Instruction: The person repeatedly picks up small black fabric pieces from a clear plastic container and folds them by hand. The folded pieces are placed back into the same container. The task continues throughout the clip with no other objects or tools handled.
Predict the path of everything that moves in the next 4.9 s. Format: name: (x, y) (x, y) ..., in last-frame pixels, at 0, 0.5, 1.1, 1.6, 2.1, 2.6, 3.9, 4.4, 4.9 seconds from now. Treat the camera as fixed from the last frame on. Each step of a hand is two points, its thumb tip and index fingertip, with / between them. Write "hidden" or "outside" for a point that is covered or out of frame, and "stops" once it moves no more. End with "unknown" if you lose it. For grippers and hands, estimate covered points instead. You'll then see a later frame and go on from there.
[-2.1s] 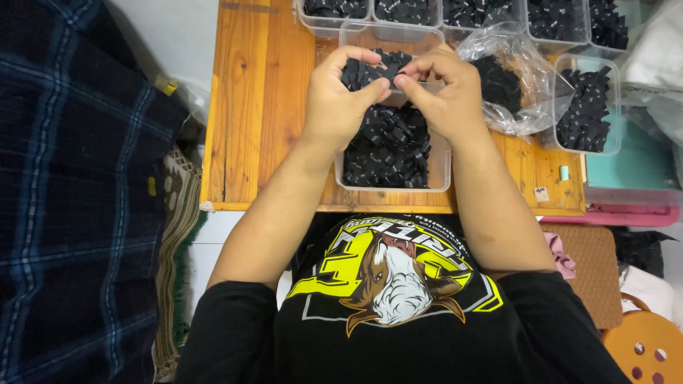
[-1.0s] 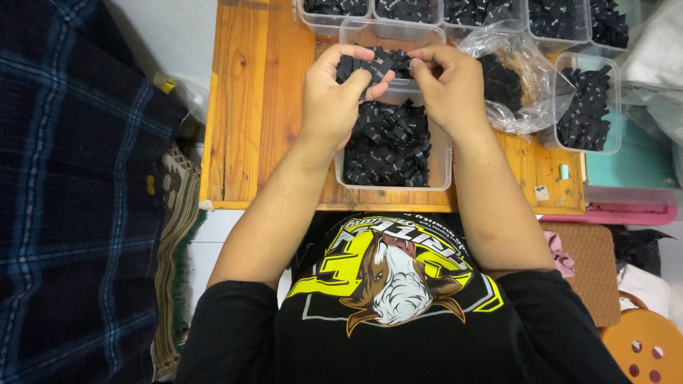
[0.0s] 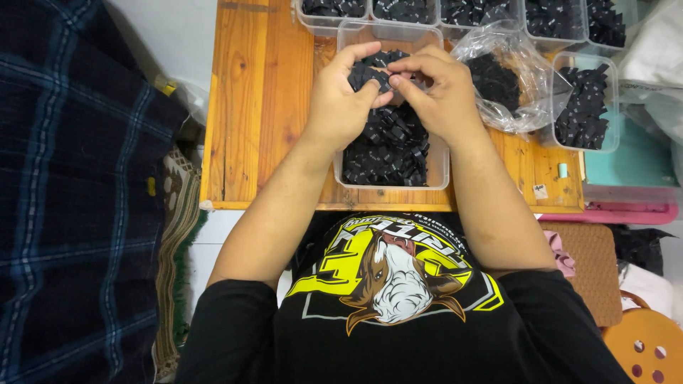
left hand: (378, 79)/(382, 45) (383, 78)/(377, 48) (388, 77)/(387, 56) (379, 72)/(378, 57) (380, 73)/(376, 54) (374, 66)/(373, 54) (390, 73)/(385, 63) (371, 77)/(381, 61) (387, 77)/(385, 62)
right hand: (394, 78)/(390, 69) (414, 70)/(416, 71) (394, 83)/(402, 79) (405, 74)/(411, 60) (390, 82)/(391, 78) (405, 59)/(407, 64) (398, 70)/(395, 70) (400, 67)/(396, 68) (396, 72)/(394, 73)

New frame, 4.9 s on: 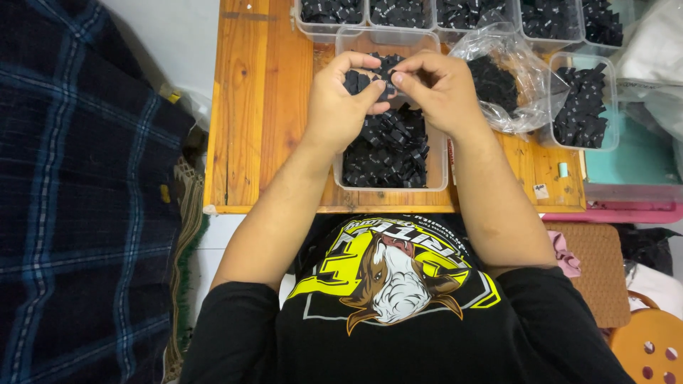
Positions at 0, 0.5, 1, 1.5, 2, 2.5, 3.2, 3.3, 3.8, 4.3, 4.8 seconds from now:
left hand: (383, 80)/(381, 66) (381, 77)/(377, 66) (370, 78)/(375, 64) (382, 79)/(374, 64) (382, 77)/(375, 64) (361, 74)/(368, 64) (372, 75)/(373, 61) (374, 74)/(371, 61) (380, 79)/(377, 63) (384, 83)/(381, 66) (374, 76)/(373, 62)
right hand: (392, 75)/(390, 77) (407, 59)/(400, 53) (399, 69)/(399, 70) (395, 86)/(393, 63) (393, 84)/(390, 70) (404, 61)/(401, 58) (396, 70)/(393, 68) (402, 66)/(402, 68) (391, 85)/(388, 68) (390, 90)/(388, 77) (405, 66)/(404, 69)

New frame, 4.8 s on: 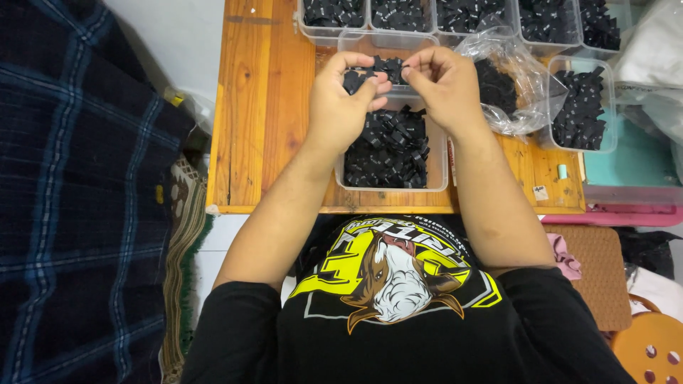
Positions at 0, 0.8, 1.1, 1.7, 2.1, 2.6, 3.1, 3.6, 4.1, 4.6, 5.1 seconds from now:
left hand: (375, 79)/(374, 65) (368, 81)/(369, 63) (379, 83)/(375, 65) (378, 83)/(375, 66) (375, 81)/(372, 66) (364, 80)/(370, 66) (379, 84)/(373, 63) (378, 84)/(376, 67) (378, 81)/(375, 65) (361, 85)/(369, 64) (374, 92)/(372, 60)
right hand: (406, 70)/(405, 72) (400, 68)/(391, 60) (391, 82)/(393, 77) (396, 81)/(394, 76) (404, 67)/(401, 66) (406, 69)/(403, 45) (387, 87)/(390, 76) (403, 68)/(405, 73) (389, 84)/(388, 77) (404, 65)/(404, 67) (381, 92)/(382, 73)

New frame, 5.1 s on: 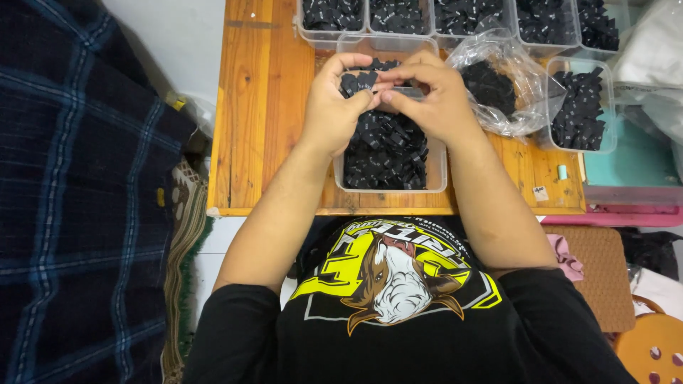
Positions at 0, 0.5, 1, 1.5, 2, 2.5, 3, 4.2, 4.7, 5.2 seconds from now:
left hand: (374, 95)/(371, 63) (378, 99)/(379, 61) (379, 92)/(381, 61) (387, 88)/(381, 67) (385, 88)/(381, 64) (357, 78)/(363, 65) (355, 81)/(366, 60) (379, 89)/(378, 63) (383, 87)/(375, 66) (379, 81)/(370, 65)
right hand: (381, 95)/(381, 76) (382, 96)/(383, 99) (397, 76)/(394, 80) (390, 84)/(388, 84) (392, 89)/(391, 83) (410, 66)/(405, 66) (374, 112)/(375, 87) (387, 93)/(387, 75) (392, 89)/(398, 83) (400, 80)/(399, 75)

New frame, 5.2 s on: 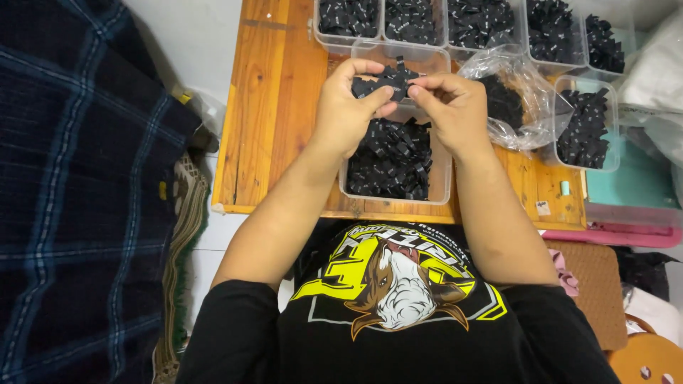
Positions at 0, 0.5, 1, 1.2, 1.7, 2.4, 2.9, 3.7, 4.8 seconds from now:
left hand: (391, 88)/(384, 72) (398, 95)/(388, 76) (390, 85)/(380, 72) (388, 84)/(380, 72) (394, 89)/(383, 76) (396, 94)/(387, 77) (376, 88)/(383, 77) (377, 92)/(383, 75) (389, 91)/(384, 70)
right hand: (411, 88)/(411, 83) (409, 93)/(420, 91) (423, 77)/(432, 61) (425, 75)/(430, 61) (418, 77)/(413, 76) (408, 92)/(409, 86) (418, 79)/(417, 80) (419, 78)/(412, 77) (404, 97)/(403, 79)

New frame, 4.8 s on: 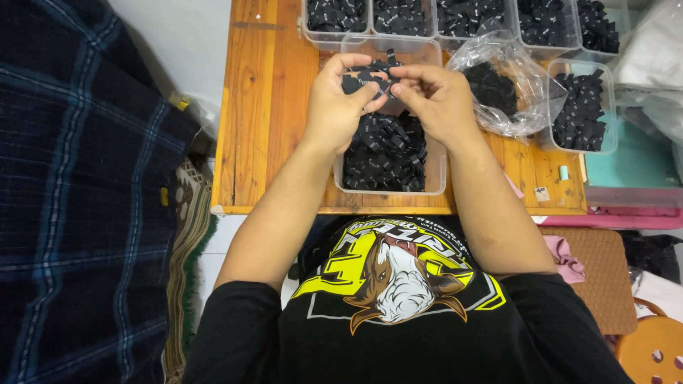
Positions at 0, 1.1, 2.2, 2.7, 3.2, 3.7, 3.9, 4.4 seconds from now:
left hand: (378, 83)/(372, 63) (359, 77)/(366, 65) (375, 83)/(372, 65) (377, 82)/(371, 66) (382, 85)/(374, 70) (385, 88)/(379, 71) stops
right hand: (393, 89)/(391, 71) (413, 61)/(414, 59) (389, 86)/(390, 83) (389, 83)/(390, 68) (399, 79)/(399, 76) (402, 76)/(408, 60) (400, 76)/(403, 60) (394, 83)/(399, 60)

